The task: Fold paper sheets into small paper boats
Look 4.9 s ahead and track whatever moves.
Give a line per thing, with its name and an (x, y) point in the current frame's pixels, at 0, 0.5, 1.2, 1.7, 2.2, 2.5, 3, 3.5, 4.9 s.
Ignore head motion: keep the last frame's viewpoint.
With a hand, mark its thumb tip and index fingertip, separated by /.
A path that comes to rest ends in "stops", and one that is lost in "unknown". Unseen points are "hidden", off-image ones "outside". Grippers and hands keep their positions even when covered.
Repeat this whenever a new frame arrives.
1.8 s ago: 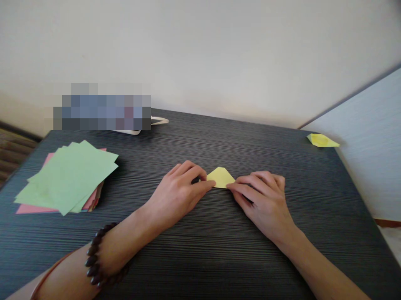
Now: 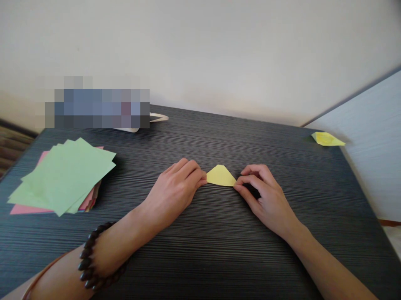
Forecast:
left hand: (206, 181)/(204, 182) (204, 182)/(202, 183) (203, 183)/(199, 185) (200, 181)/(202, 180) (198, 181)/(215, 187) (195, 183)/(222, 187) (192, 184)/(222, 189) (194, 185)/(222, 188) (219, 185)/(218, 189)
right hand: (239, 187)/(237, 186) (237, 184)/(238, 187) (237, 184)/(240, 187) (237, 184)/(241, 186) (238, 184)/(237, 184) (237, 184)/(236, 185) (243, 183)/(238, 185) (231, 186)/(234, 180) (240, 186)/(237, 181)

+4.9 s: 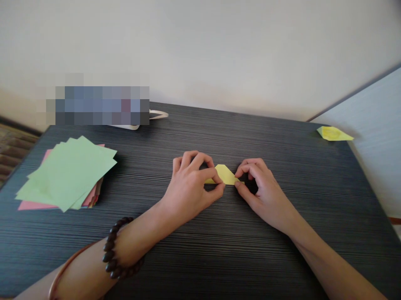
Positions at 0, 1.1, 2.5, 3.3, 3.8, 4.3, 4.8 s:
yellow folded paper sheet: (222, 175) (222, 175) (225, 174) (216, 174) (207, 168) (203, 180) (204, 175)
left hand: (219, 182)/(218, 185) (207, 179)/(220, 182) (211, 177)/(225, 170) (219, 180)/(217, 166) (209, 170)/(210, 168) (211, 183)/(214, 180) (211, 178)/(211, 177)
right hand: (241, 183)/(237, 178) (241, 183)/(235, 177) (248, 184)/(236, 172) (232, 182)/(230, 170) (227, 173)/(225, 171) (231, 181)/(229, 177) (232, 180)/(227, 176)

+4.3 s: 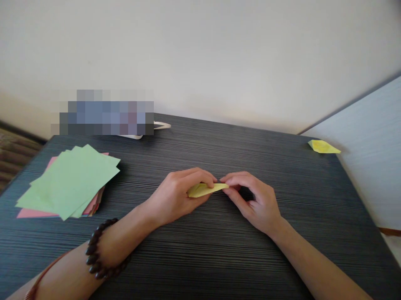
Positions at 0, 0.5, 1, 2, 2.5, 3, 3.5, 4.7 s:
yellow folded paper sheet: (204, 189) (205, 184) (205, 190) (202, 192) (199, 190) (198, 190) (198, 192) (200, 199)
left hand: (210, 192)/(214, 189) (211, 187)/(210, 186) (208, 191)/(212, 188) (214, 193)/(221, 190) (217, 194)/(217, 191) (217, 195)/(217, 199) (219, 194)/(220, 196) (220, 198)/(220, 204)
right hand: (230, 190)/(228, 187) (230, 189)/(227, 186) (228, 188)/(224, 186) (225, 192)/(223, 191) (226, 196)/(224, 194) stops

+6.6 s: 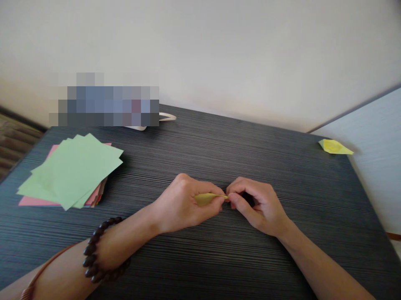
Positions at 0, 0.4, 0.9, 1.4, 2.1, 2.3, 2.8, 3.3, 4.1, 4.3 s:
yellow folded paper sheet: (206, 197) (220, 174) (224, 185) (235, 191) (235, 188) (236, 189) (236, 190) (236, 189) (243, 189) (241, 188)
left hand: (220, 200)/(223, 207) (224, 187)/(221, 177) (218, 189)/(224, 181) (217, 187)/(222, 180) (219, 184)/(214, 182) (217, 183)/(216, 183) (217, 184)/(218, 181) (214, 182)/(217, 183) (216, 186)/(222, 188) (212, 187)/(221, 187)
right hand: (230, 197)/(231, 204) (246, 178)/(244, 182) (238, 191)/(235, 187) (236, 195)/(234, 192) (236, 193)/(234, 189) (235, 193)/(234, 189) (238, 195)/(234, 190) (237, 194)/(233, 189) (232, 197)/(235, 176) (232, 201)/(233, 177)

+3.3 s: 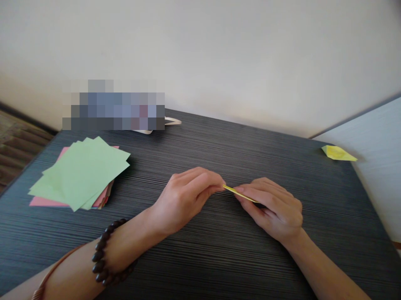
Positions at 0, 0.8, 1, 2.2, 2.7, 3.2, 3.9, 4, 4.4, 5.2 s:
yellow folded paper sheet: (241, 194) (248, 194) (246, 193) (233, 177) (234, 176) (234, 174) (233, 175) (233, 174) (223, 174) (231, 188)
left hand: (219, 186)/(222, 188) (222, 190)/(227, 192) (218, 191)/(226, 192) (209, 174)/(210, 175) (209, 174)/(209, 174) (214, 172)/(212, 168) (209, 171)/(210, 172) (209, 172)/(211, 171) (215, 186)/(219, 173) (237, 206)/(235, 190)
right hand: (241, 199)/(238, 194) (236, 201)/(240, 181) (236, 205)/(237, 181) (257, 188)/(256, 183) (258, 182)/(258, 178) (259, 180)/(258, 177) (257, 179)/(255, 179) (258, 180)/(257, 177) (245, 189)/(242, 185) (235, 194)/(236, 180)

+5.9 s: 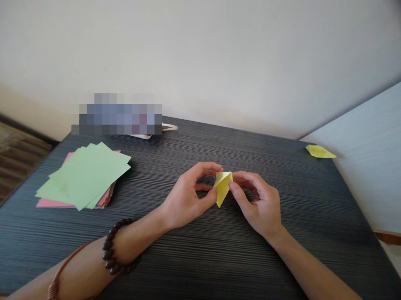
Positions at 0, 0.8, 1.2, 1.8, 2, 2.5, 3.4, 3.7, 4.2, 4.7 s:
yellow folded paper sheet: (223, 187) (215, 187) (215, 187) (220, 192) (220, 194) (218, 198) (223, 202) stops
left hand: (220, 191)/(223, 173) (212, 186)/(217, 177) (209, 186)/(214, 178) (208, 192)/(218, 181) (209, 192)/(219, 182) (211, 192)/(219, 183) (213, 206)/(225, 196) (215, 205)/(223, 200) (216, 206)/(223, 200) (215, 204)/(224, 196)
right hand: (230, 187)/(231, 177) (228, 195)/(222, 192) (228, 191)/(224, 186) (226, 195)/(227, 183) (226, 194)/(225, 184) (228, 197)/(224, 191) (239, 207)/(225, 201) stops

